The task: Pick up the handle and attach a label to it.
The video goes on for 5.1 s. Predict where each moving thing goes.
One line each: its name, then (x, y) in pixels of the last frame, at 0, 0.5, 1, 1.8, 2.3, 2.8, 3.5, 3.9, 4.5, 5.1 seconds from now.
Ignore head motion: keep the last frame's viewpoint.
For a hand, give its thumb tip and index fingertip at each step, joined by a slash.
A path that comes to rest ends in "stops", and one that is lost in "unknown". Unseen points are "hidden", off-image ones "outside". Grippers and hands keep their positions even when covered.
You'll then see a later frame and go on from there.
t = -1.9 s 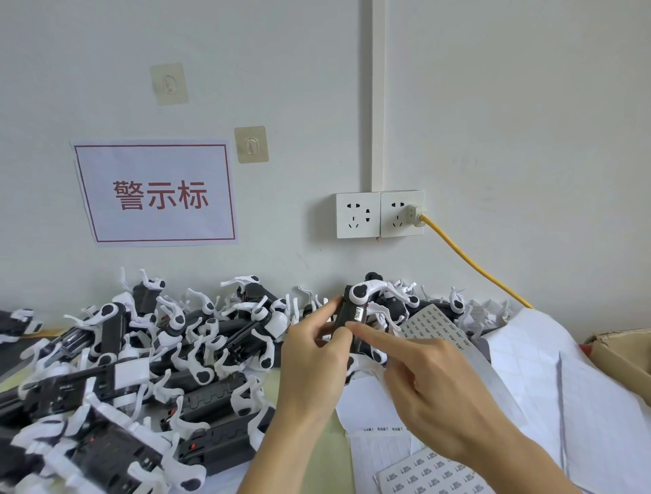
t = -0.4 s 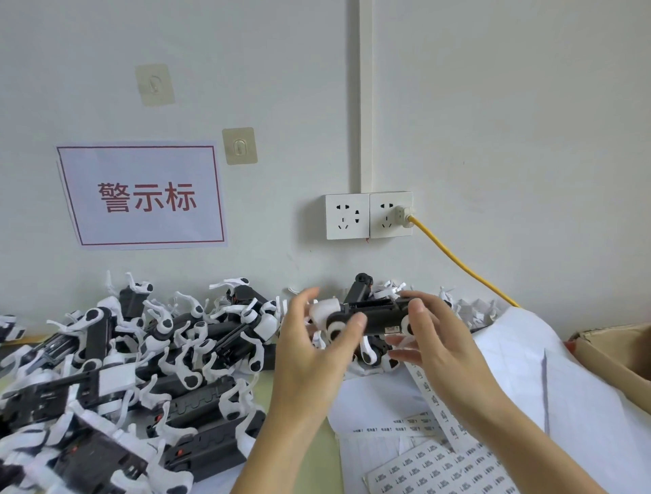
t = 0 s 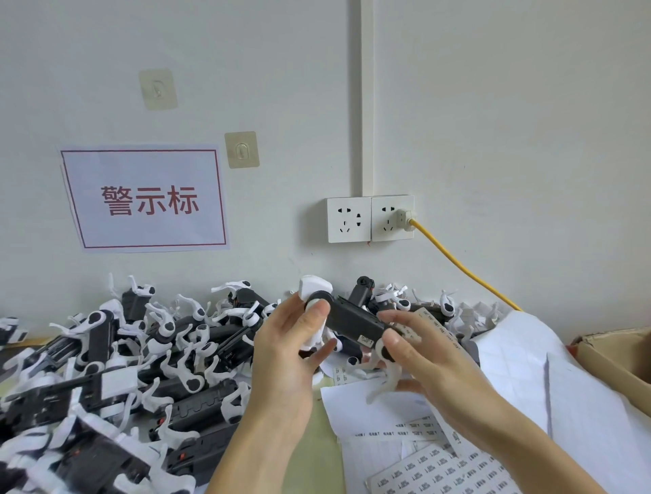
black handle with white legs: (351, 321) (363, 337) outside hidden hidden hidden hidden hidden hidden hidden
black handle with white legs: hidden hidden hidden hidden (309, 333) (308, 283) (387, 322) (370, 352) (336, 376) (339, 370)
sheet of small printed labels: (437, 367) (437, 367) (437, 367) (437, 367) (437, 367) (437, 367) (437, 367) (437, 367) (433, 385) (434, 378)
left hand: (329, 308)/(325, 303) (324, 300)/(339, 309) (422, 363)/(419, 344) (297, 327)/(277, 290) (307, 366)/(321, 326) (304, 268)/(302, 259) (372, 339)/(389, 350) (349, 359)/(373, 311) (332, 381)/(339, 340) (348, 357)/(340, 328)
right hand: (391, 335)/(374, 315) (382, 349)/(363, 357) outside/(626, 264) (423, 346)/(410, 310) (418, 353)/(403, 318) (421, 351)/(407, 317) (379, 329)/(373, 318) (373, 377)/(369, 324) (411, 345)/(407, 322) (440, 366)/(439, 333)

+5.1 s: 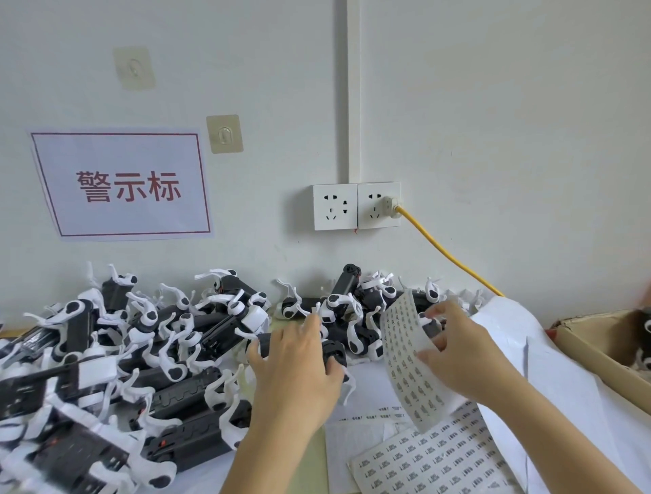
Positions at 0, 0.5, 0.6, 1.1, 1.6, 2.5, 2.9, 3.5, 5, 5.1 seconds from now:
black handle with white legs: (320, 353) (274, 368) stops
sheet of small printed labels: (417, 362) (373, 340) (371, 338) (362, 337) (378, 354) (384, 358) (384, 360) (382, 355) (390, 351) (388, 353)
left hand: (332, 342)/(324, 314) (360, 308)/(339, 299) (353, 307)/(335, 298) (346, 304)/(342, 304) (365, 322)/(372, 324) (367, 332)/(380, 338) (370, 329)/(378, 339) (372, 328)/(374, 324) (367, 341)/(364, 350) (367, 345)/(364, 350)
right hand: (423, 350)/(423, 318) (388, 314)/(391, 280) (383, 314)/(391, 282) (374, 317)/(366, 330) (371, 325)/(361, 337) (376, 330)/(366, 348) (376, 329)/(366, 345) (386, 325)/(371, 336) (377, 330)/(379, 361) (376, 332)/(379, 363)

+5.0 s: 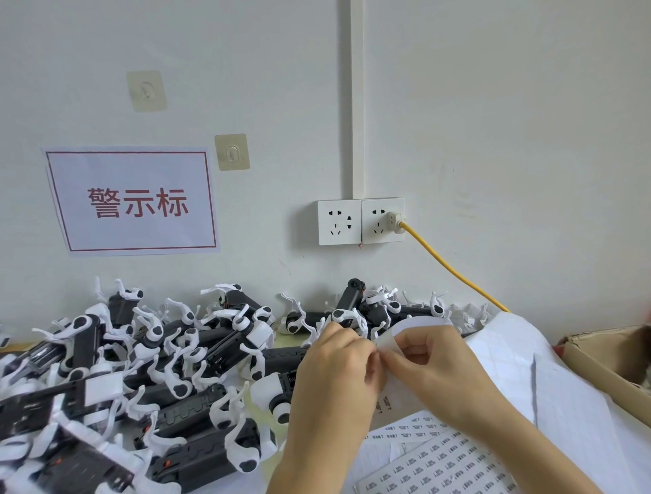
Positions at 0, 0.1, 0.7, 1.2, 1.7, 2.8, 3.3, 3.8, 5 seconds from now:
black handle with white legs: (287, 387) (287, 387) (287, 387) (287, 387) (287, 387) (316, 380) (333, 348) (345, 349) (348, 353)
sheet of small printed labels: (397, 372) (395, 373) (398, 376) (384, 338) (386, 397) stops
small printed label: hidden hidden (379, 351) (355, 326) (339, 329) (382, 350) (364, 348) (364, 349) hidden
left hand: (373, 358)/(370, 369) (373, 363)/(370, 369) (378, 349)/(383, 351) (349, 329)/(357, 334) (335, 332)/(341, 333) (323, 396)/(323, 360) (355, 348)/(339, 338) (371, 350)/(353, 304) (372, 349)/(359, 302)
right hand: (383, 348)/(385, 380) (382, 350)/(385, 383) (384, 348)/(382, 376) (406, 335)/(403, 346) (429, 336)/(418, 329) (373, 352)/(370, 356) (371, 342)/(369, 361) (371, 339)/(370, 357) (368, 341)/(362, 345)

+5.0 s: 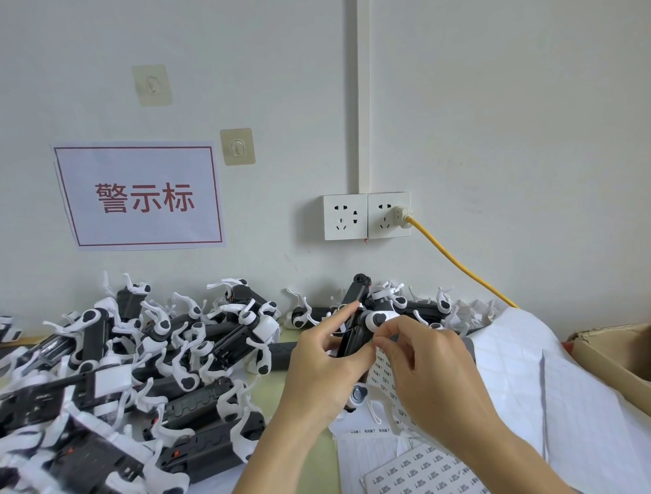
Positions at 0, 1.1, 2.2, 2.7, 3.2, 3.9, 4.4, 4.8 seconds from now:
left hand: (379, 343)/(366, 296) (378, 342)/(367, 296) (372, 343)/(367, 298) (377, 337)/(361, 293) (355, 330)/(353, 296) (365, 350)/(369, 295) (376, 346)/(367, 299) (373, 350)/(368, 301)
right hand: (375, 335)/(369, 340) (374, 348)/(372, 342) (376, 336)/(371, 338) (379, 336)/(381, 345) (394, 339)/(388, 344) (388, 341)/(386, 345) (381, 340)/(381, 347) (372, 342)/(387, 347)

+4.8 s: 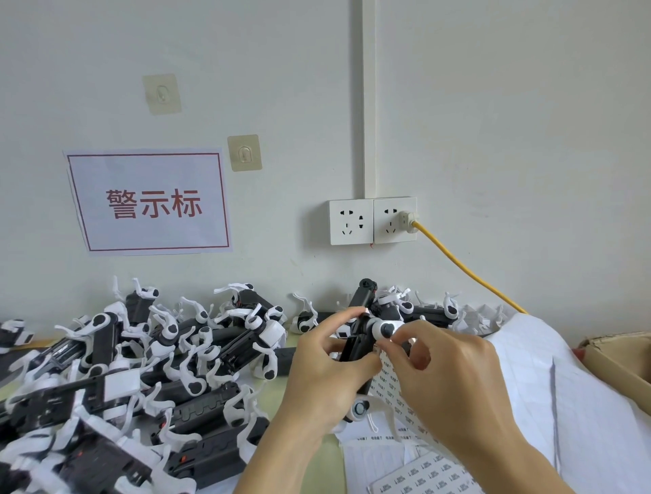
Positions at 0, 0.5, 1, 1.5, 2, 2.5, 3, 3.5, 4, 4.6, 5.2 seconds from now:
black handle with white legs: (360, 353) (359, 351) (349, 345) (377, 355) (382, 325) (391, 331) (556, 294) outside hidden hidden hidden
sheet of small printed labels: (399, 397) (399, 397) (399, 397) (399, 397) (399, 397) (399, 397) (399, 397) (399, 397) (452, 371) (444, 377) (440, 377)
small printed label: (377, 347) hidden hidden hidden (402, 329) (399, 342) hidden hidden hidden hidden hidden
black handle with white legs: (363, 294) (363, 294) (363, 294) (363, 294) (363, 294) (363, 294) (363, 294) (363, 294) (364, 296) (343, 288) (412, 291)
left hand: (379, 356)/(374, 307) (374, 354)/(362, 301) (372, 325)/(345, 297) (406, 363)/(408, 313) (371, 328)/(346, 312) (362, 306)/(353, 311) (360, 332)/(382, 350) (398, 345)/(412, 338) (368, 305)/(358, 307) (351, 278)/(344, 290) (319, 324)/(328, 321)
right hand: (379, 348)/(393, 354) (405, 365)/(359, 340) (420, 341)/(387, 328) (397, 336)/(379, 304) (435, 311)/(406, 299) (417, 342)/(409, 326) (584, 286)/(546, 311) (583, 300)/(578, 274) (443, 346)/(429, 337) (453, 367)/(434, 360) (454, 369)/(432, 366)

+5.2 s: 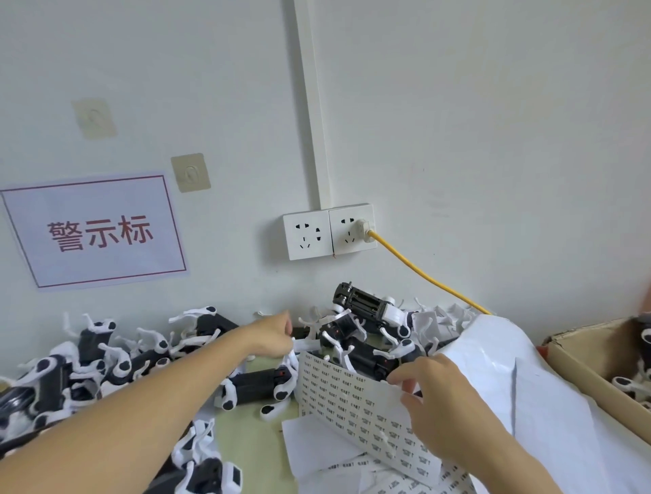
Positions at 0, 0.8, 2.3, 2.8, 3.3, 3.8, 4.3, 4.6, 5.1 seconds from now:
sheet of small printed labels: (368, 416) (418, 377) (414, 381) (410, 380) (409, 378) (405, 375) (393, 376) (384, 383) (355, 389)
black handle with white legs: hidden (340, 376) (304, 363) (304, 363) (304, 363) (304, 363) (304, 363) (304, 363) hidden
black handle with white legs: (297, 333) hidden (289, 334) (266, 300) (257, 293) (310, 386) (305, 408) (297, 411) (297, 424)
left hand: (280, 344)/(291, 340) (348, 390)/(345, 369) (277, 336)/(276, 328) (246, 271)/(246, 282) (228, 320)/(244, 307) (298, 378)/(305, 379) (260, 405)/(283, 401) (238, 384)/(244, 387) (303, 350)/(295, 365)
right hand: (408, 387)/(387, 385) (448, 367)/(425, 349) (428, 368)/(404, 359) (424, 366)/(399, 355) (424, 366)/(398, 351) (422, 367)/(392, 355) (424, 360)/(387, 357) (404, 363)/(372, 363) (373, 363)/(349, 368)

